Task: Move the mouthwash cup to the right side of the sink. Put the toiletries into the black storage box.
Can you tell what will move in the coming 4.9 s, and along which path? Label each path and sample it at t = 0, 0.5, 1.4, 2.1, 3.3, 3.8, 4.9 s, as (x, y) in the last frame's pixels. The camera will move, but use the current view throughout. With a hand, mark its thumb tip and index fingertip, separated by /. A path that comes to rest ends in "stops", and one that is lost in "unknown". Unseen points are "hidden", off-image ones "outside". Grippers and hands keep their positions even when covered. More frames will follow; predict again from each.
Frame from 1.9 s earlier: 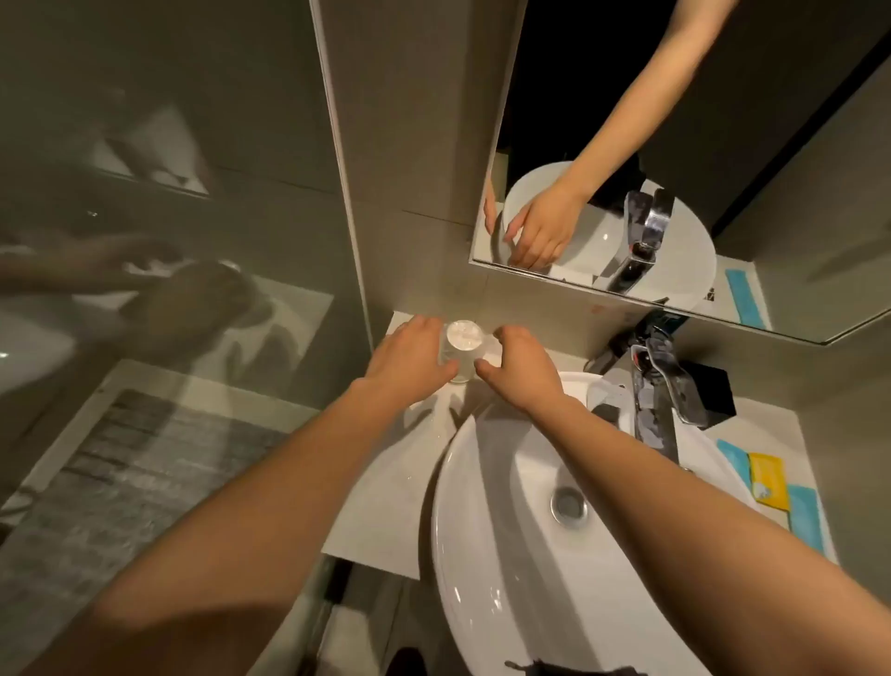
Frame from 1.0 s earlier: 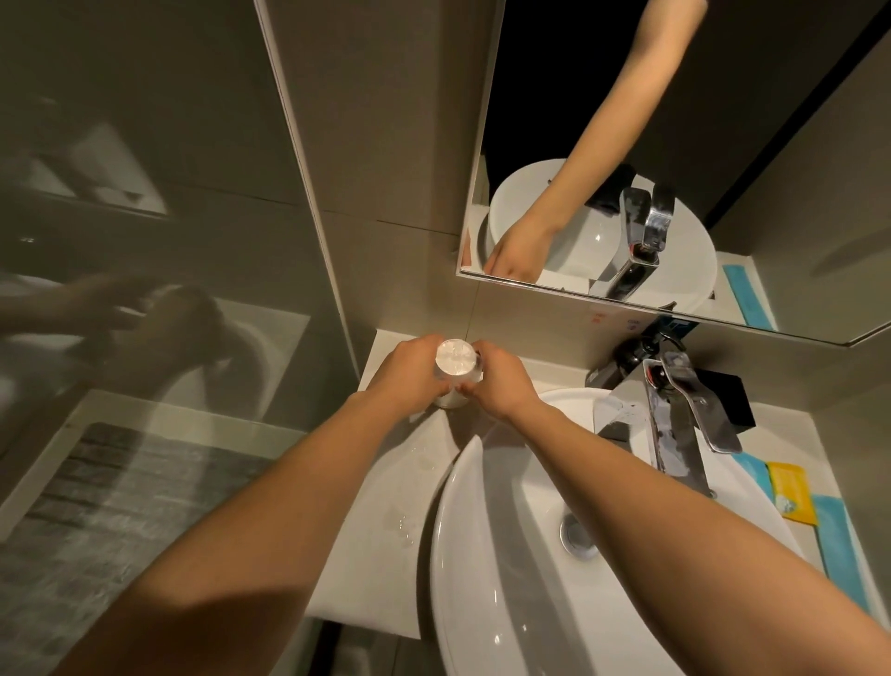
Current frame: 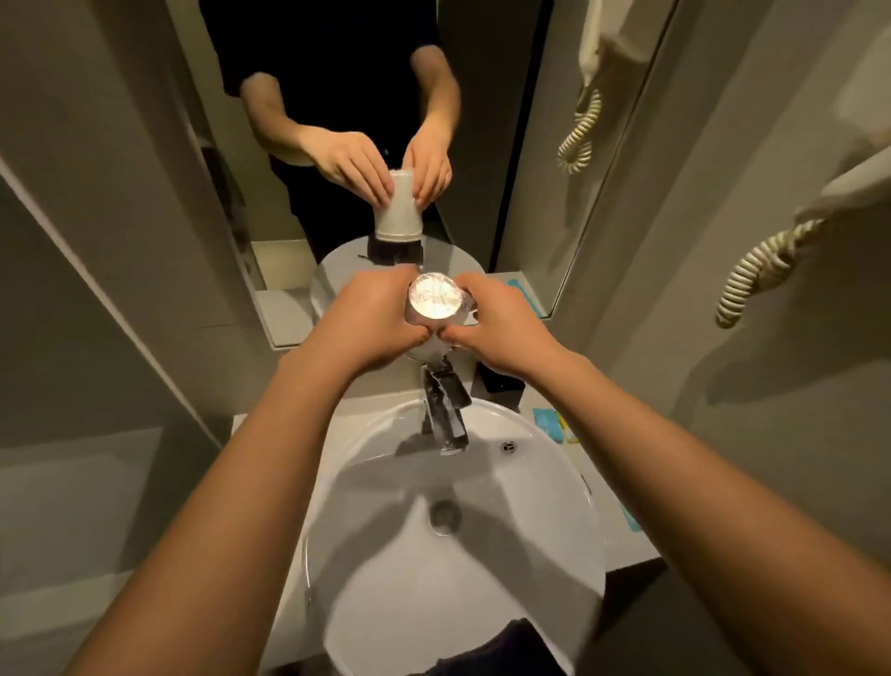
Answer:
white plastic-wrapped cup: (436, 307) (605, 330) (581, 361) (574, 363) stops
long blue toiletry packet: (631, 518) (631, 518) (631, 518) (631, 518) (609, 457) (607, 458) (610, 414)
left hand: (430, 330)/(421, 288) (595, 342)/(584, 320) (577, 371)/(568, 357) (568, 377)/(560, 359) (514, 426)/(488, 408) (510, 418)/(470, 390) (512, 419)/(471, 390)
right hand: (439, 332)/(445, 293) (606, 352)/(607, 322) (580, 371)/(580, 357) (568, 372)/(568, 358) (603, 453)/(611, 430) (605, 462)/(614, 453) (605, 414)/(611, 409)

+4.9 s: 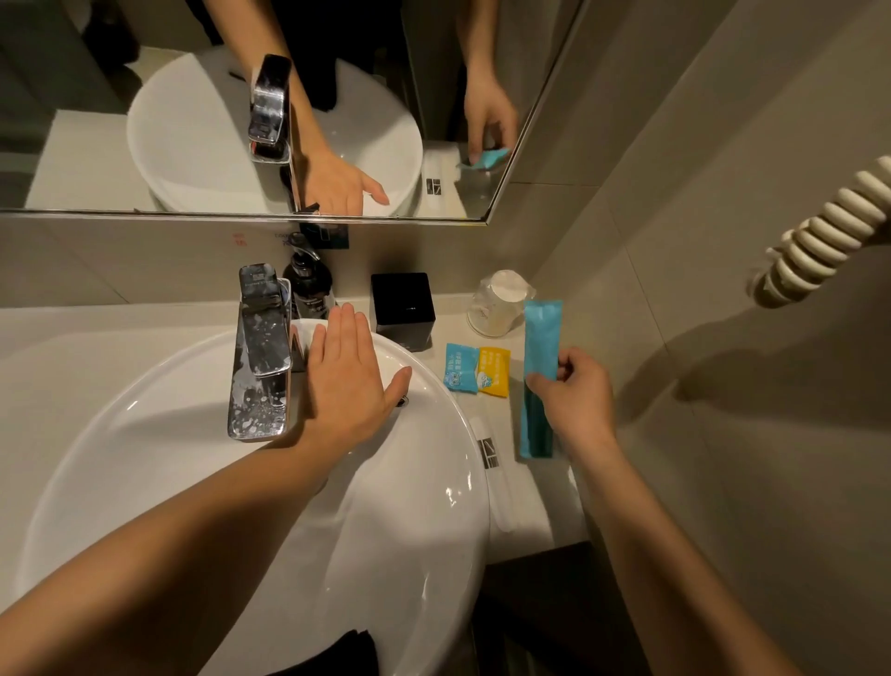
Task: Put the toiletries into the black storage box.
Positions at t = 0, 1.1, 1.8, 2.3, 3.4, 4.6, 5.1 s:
long blue toiletry packet: (540, 374) (393, 265) stops
long translucent white packet with black label: (491, 467) hidden (491, 460) (493, 455) (431, 255) stops
right hand: (532, 376)/(541, 370) (389, 277)/(395, 268) (490, 437)/(504, 437) (488, 461)/(506, 465) (428, 275)/(431, 275) (480, 347)/(484, 348) (453, 360)/(467, 354)

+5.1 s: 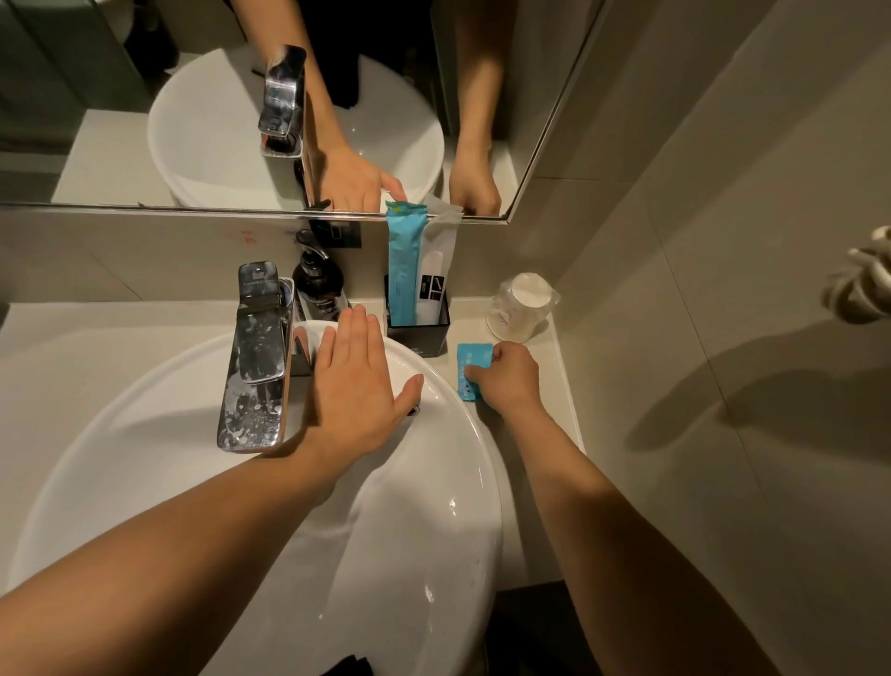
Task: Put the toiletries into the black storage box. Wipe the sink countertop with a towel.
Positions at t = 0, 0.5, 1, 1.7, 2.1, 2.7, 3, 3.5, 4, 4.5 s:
small blue sachet: (473, 371) (425, 287) (421, 292) (416, 317) stops
small yellow sachet: (506, 390) (506, 390) (506, 390) (506, 390) (510, 381) (445, 280) (413, 301) (407, 320) stops
right hand: (469, 368)/(484, 361) (441, 286)/(439, 273) (434, 286)/(436, 271) (525, 333)/(519, 327) (504, 384)/(528, 388) (462, 288)/(461, 283) (428, 294)/(424, 298) (430, 307)/(427, 295) (437, 326)/(437, 314) (428, 379)/(442, 337)

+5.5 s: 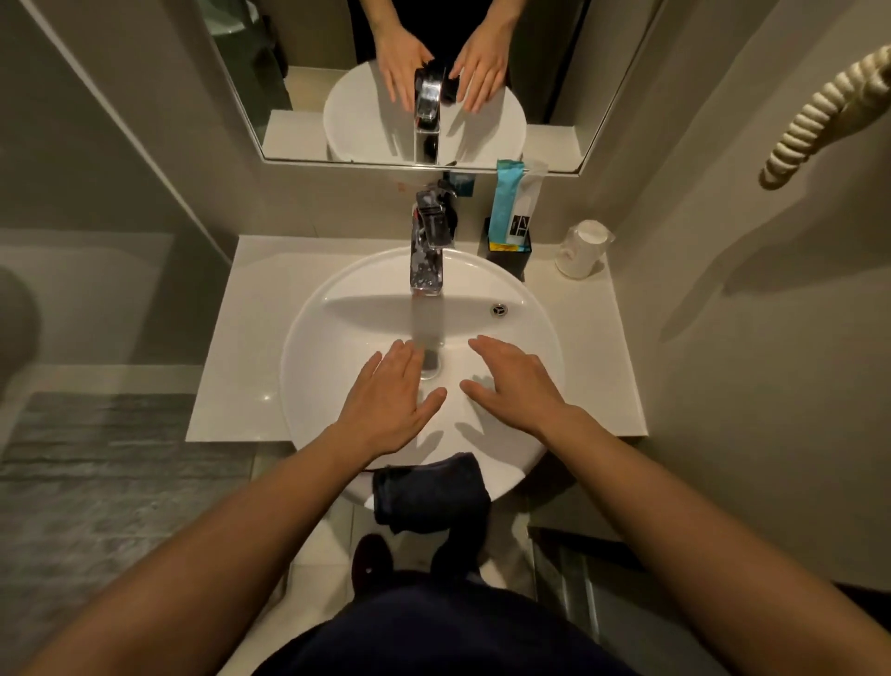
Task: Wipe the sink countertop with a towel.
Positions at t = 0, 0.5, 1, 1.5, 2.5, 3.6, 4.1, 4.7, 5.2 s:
dark navy towel: (429, 495) (443, 484) (445, 481) (444, 476) (294, 418) (254, 400) (272, 387) stops
left hand: (441, 387)/(421, 345) (418, 477)/(393, 477) (411, 470)/(396, 469) (406, 469)/(398, 465) (237, 419)/(245, 402) (193, 371)/(203, 362) (216, 365)/(216, 339) (266, 365)/(242, 342) (264, 364)/(237, 341)
right hand: (463, 381)/(474, 339) (450, 480)/(461, 456) (457, 467)/(468, 461) (462, 451)/(466, 446) (313, 378)/(318, 372) (240, 359)/(240, 354) (265, 329)/(264, 326) (326, 273)/(343, 249) (326, 274)/(346, 253)

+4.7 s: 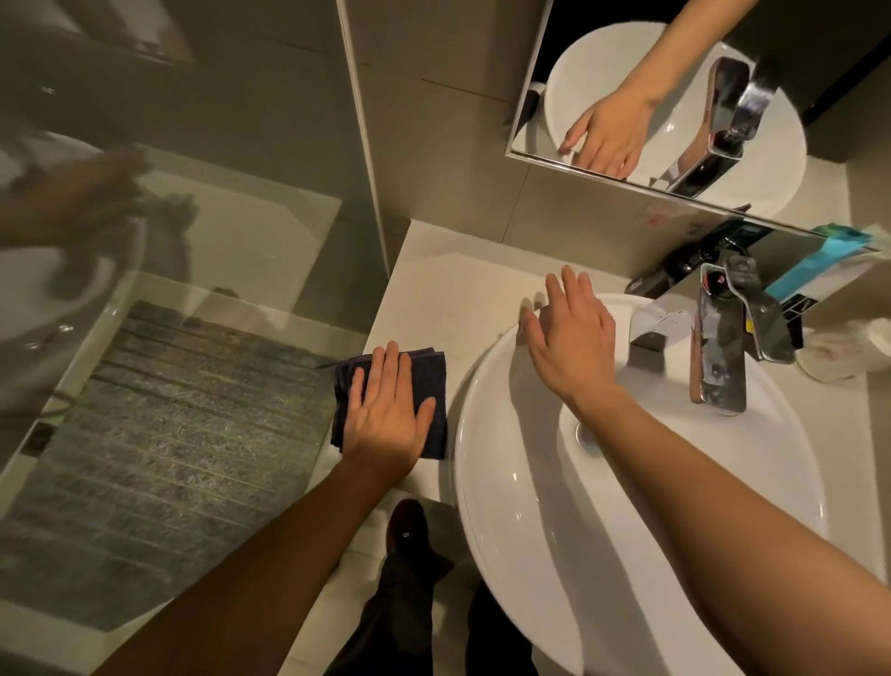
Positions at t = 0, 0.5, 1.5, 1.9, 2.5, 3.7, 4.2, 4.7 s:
dark navy towel: (395, 399) (394, 400) (396, 396) (404, 358) (423, 288) (423, 264) (385, 442) (392, 417)
left hand: (426, 399)/(399, 360) (422, 396)/(394, 356) (433, 392)/(405, 346) (445, 363)/(414, 313) (450, 288)/(435, 247) (402, 247)/(418, 249) (425, 459)/(432, 428) (448, 435)/(433, 391)

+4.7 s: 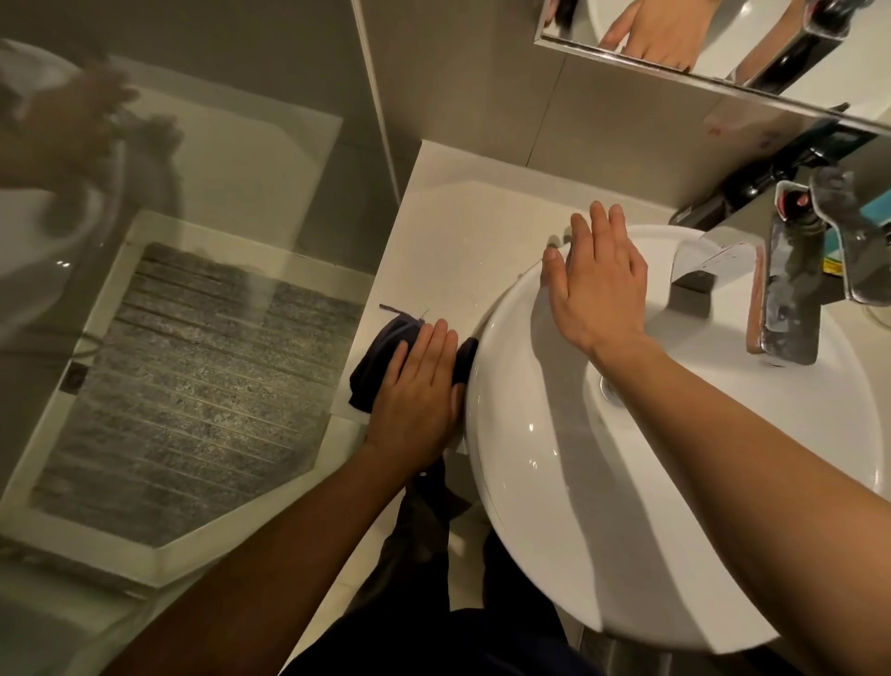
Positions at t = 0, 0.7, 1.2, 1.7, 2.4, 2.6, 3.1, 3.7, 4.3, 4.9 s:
dark navy towel: (401, 364) (450, 246) (488, 193) (427, 188) (369, 372) (379, 337) (426, 226) (445, 167) (415, 114) (619, 219)
left hand: (461, 383)/(446, 336) (503, 268)/(496, 229) (536, 210)/(534, 182) (412, 172)/(425, 154) (405, 393)/(393, 345) (411, 360)/(398, 313) (442, 249)/(431, 202) (446, 187)/(436, 152) (414, 128)/(421, 123) (597, 263)/(598, 185)
right hand: (559, 249)/(583, 218) (558, 247)/(586, 215) (558, 246)/(585, 215) (558, 250)/(584, 219) (557, 248)/(583, 219) (557, 247)/(583, 219) (559, 248)/(584, 218) (557, 248)/(582, 217) (547, 231)/(550, 209) (644, 179)/(633, 206)

